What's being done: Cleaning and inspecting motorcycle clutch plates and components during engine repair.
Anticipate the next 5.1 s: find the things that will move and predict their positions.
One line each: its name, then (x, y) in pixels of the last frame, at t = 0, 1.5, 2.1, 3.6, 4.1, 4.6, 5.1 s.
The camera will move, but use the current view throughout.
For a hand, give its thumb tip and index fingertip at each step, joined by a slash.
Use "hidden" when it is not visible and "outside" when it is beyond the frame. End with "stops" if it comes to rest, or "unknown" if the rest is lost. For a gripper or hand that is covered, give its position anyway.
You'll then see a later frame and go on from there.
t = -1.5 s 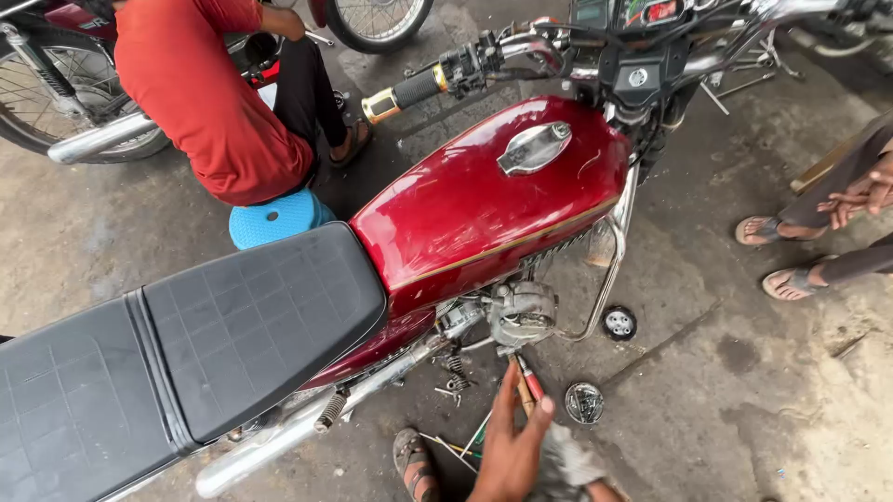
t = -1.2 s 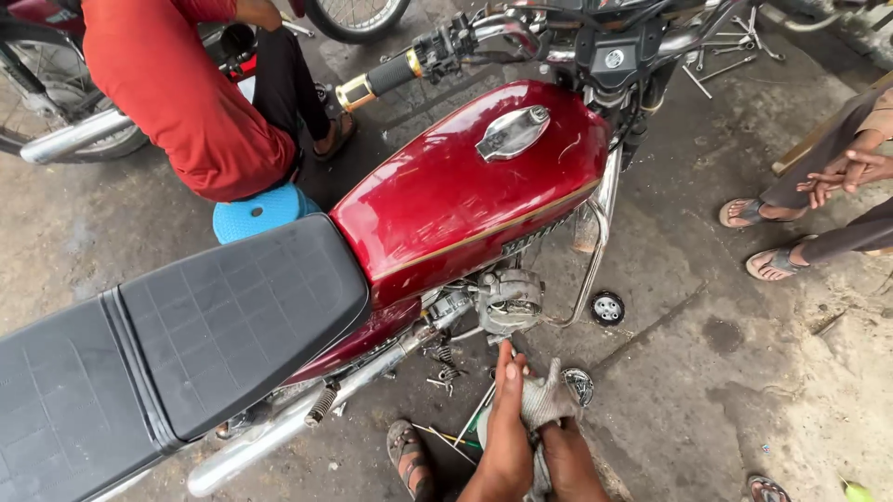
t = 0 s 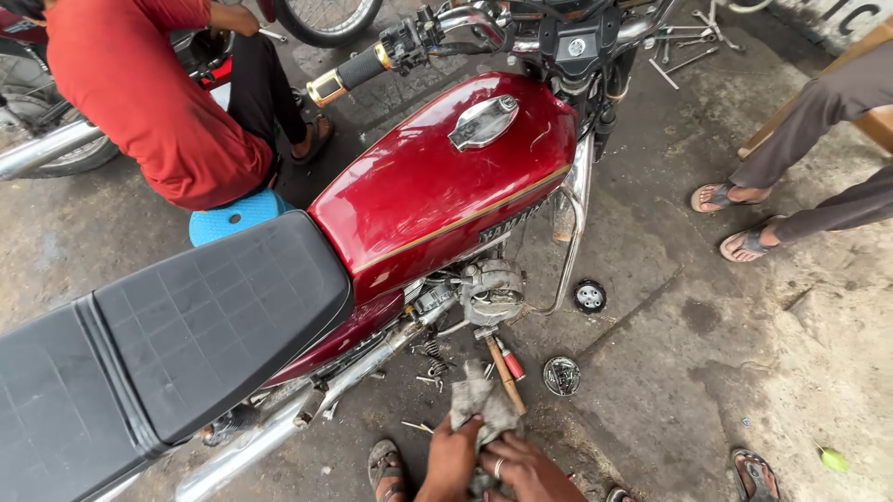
grey cloth rag: (481, 409) (431, 440) (276, 252) (278, 236) (275, 255) (273, 262) (276, 237)
left hand: (476, 417)/(479, 409) outside/(444, 500) (301, 271)/(267, 247) (310, 270)/(265, 237) (303, 291)/(254, 258) (309, 300)/(256, 261) (305, 274)/(265, 242)
right hand: (492, 492)/(484, 460) (414, 482)/(441, 439) (483, 327)/(490, 291) (489, 316)/(503, 299) (476, 312)/(484, 296) (481, 314)/(483, 306) (505, 325)/(489, 303)

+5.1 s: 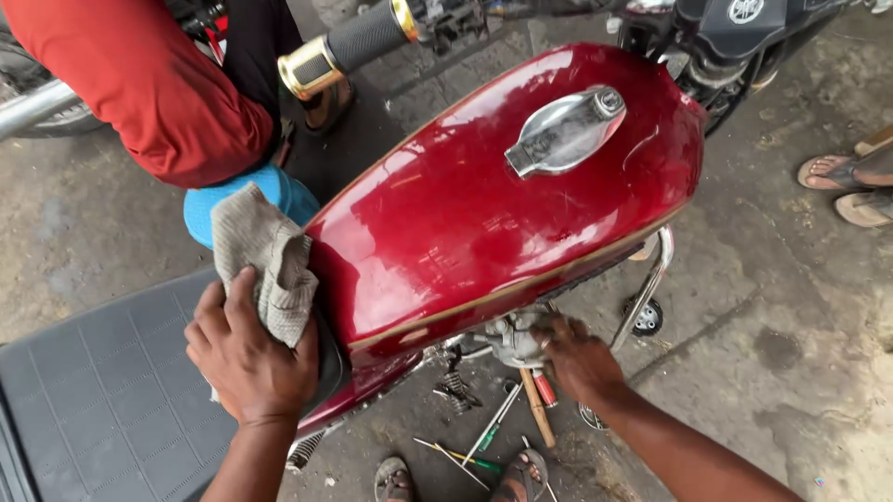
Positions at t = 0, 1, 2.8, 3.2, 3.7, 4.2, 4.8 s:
grey cloth rag: (265, 262) (269, 259) hidden (489, 416) (559, 417) (567, 407) (529, 420)
right hand: (554, 363)/(536, 331) (577, 324)/(577, 297) (493, 411)/(493, 392) (515, 414)/(516, 396) (573, 414)/(584, 386) (580, 430)/(581, 410) (560, 439)/(559, 414)

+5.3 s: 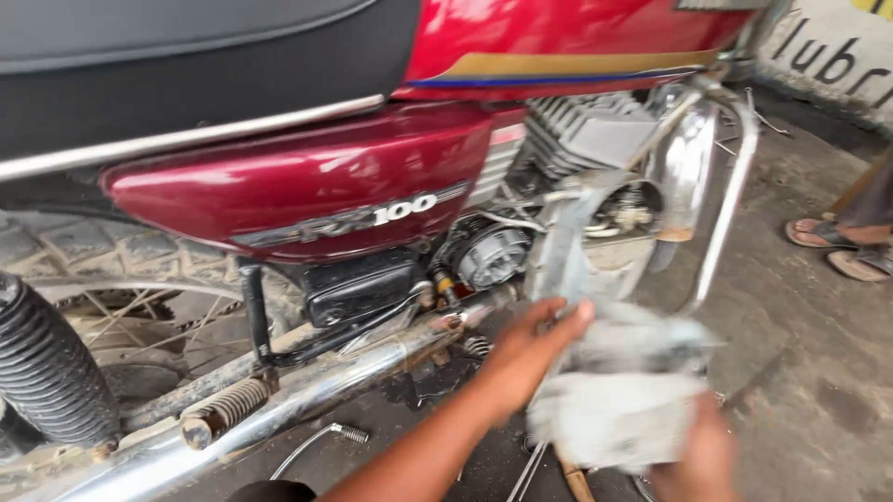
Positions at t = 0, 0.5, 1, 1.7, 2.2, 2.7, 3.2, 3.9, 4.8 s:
grey cloth rag: (621, 388) (486, 431) (549, 468) (674, 389) (506, 492) (580, 462) (613, 433) (546, 453) (576, 420)
left hand: (589, 324)/(552, 303) (487, 352)/(487, 349) (590, 431)/(575, 409) outside/(647, 426) (586, 495)/(593, 425) (555, 500)/(566, 451) (569, 451)/(565, 420) (557, 400)/(549, 411) (564, 423)/(543, 395)
right hand: (688, 383)/(660, 367) (535, 475)/(524, 431) outside/(542, 461) (590, 440)/(583, 403) outside/(503, 475) (579, 429)/(597, 375) (644, 391)/(633, 383) outside/(558, 382) (572, 431)/(580, 418)

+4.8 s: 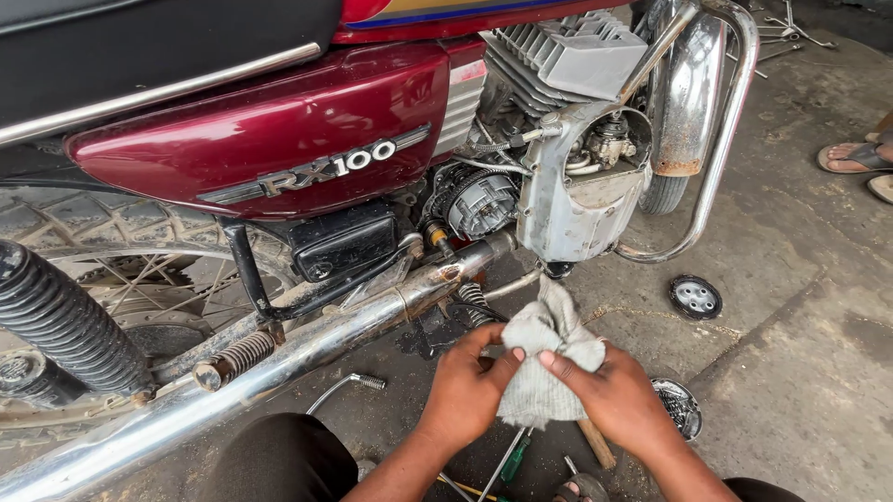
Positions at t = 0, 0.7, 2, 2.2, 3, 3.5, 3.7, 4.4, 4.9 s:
grey cloth rag: (544, 356) (512, 396) (519, 402) (540, 403) (471, 356) (534, 424) (515, 422) (515, 406) (513, 389)
left hand: (527, 357)/(514, 334) (518, 344)/(521, 346) (546, 384)/(542, 393) (555, 408)/(546, 354) (483, 329)/(480, 318) (513, 408)/(526, 374) (515, 409)/(517, 387) (513, 401)/(509, 373) (522, 361)/(506, 331)
right hand: (539, 365)/(554, 355) (561, 359)/(551, 365) (542, 391)/(538, 317) (559, 366)/(556, 319) (536, 307)/(538, 282) (547, 360)/(506, 319) (541, 361)/(515, 324) (541, 342)/(531, 312) (518, 382)/(516, 366)

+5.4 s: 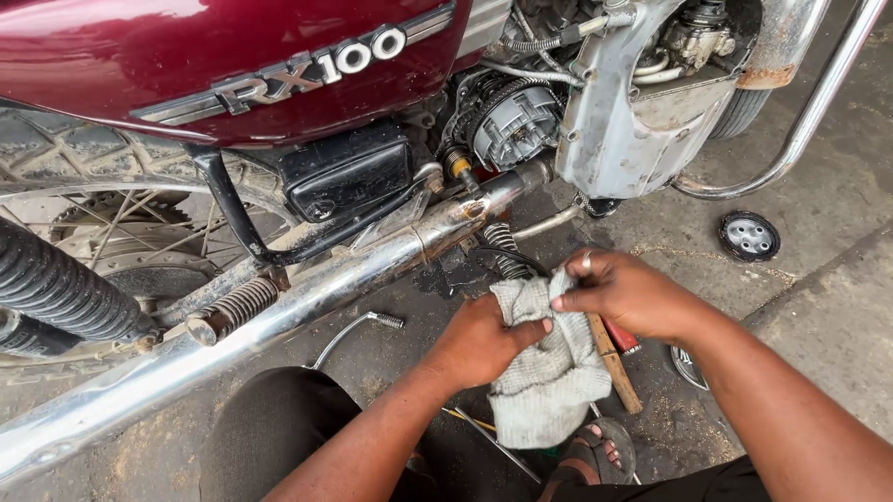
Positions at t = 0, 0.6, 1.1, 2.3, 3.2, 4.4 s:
grey cloth rag: (544, 363) (518, 378) (526, 409) (501, 402) stops
left hand: (546, 326)/(534, 309) (525, 380)/(501, 354) (535, 414)/(512, 377) (536, 357)/(527, 352) (517, 240)/(496, 225) (520, 261)/(498, 226)
right hand: (559, 303)/(562, 285) (567, 258)/(581, 206) (556, 268)/(570, 215) (555, 261)/(564, 232) (551, 257)/(563, 253) (521, 290)/(532, 252)

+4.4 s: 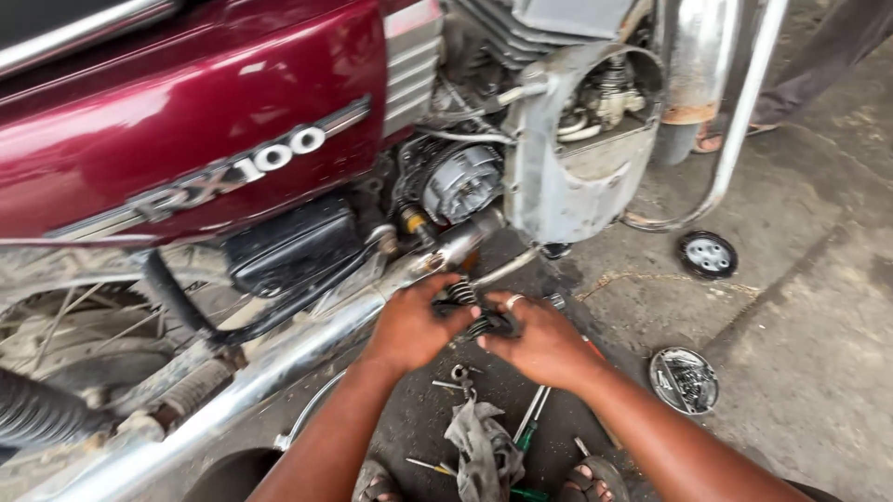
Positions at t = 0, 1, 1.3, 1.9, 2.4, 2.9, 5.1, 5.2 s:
grey cloth rag: (483, 449) (483, 449) (483, 449) (483, 449) (483, 449) (483, 449) (439, 442) (455, 447)
left hand: (474, 315)/(453, 279) (456, 327)/(454, 274) (456, 326)/(456, 274) (460, 330)/(455, 275) (474, 322)/(455, 277) (471, 322)/(454, 274) (469, 298)/(449, 260) (478, 288)/(465, 258)
right hand: (479, 342)/(489, 301) (497, 341)/(499, 300) (498, 339)/(502, 293) (498, 339)/(503, 286) (499, 337)/(506, 286) (498, 333)/(506, 283) (495, 467)/(478, 459) (510, 436)/(498, 422)

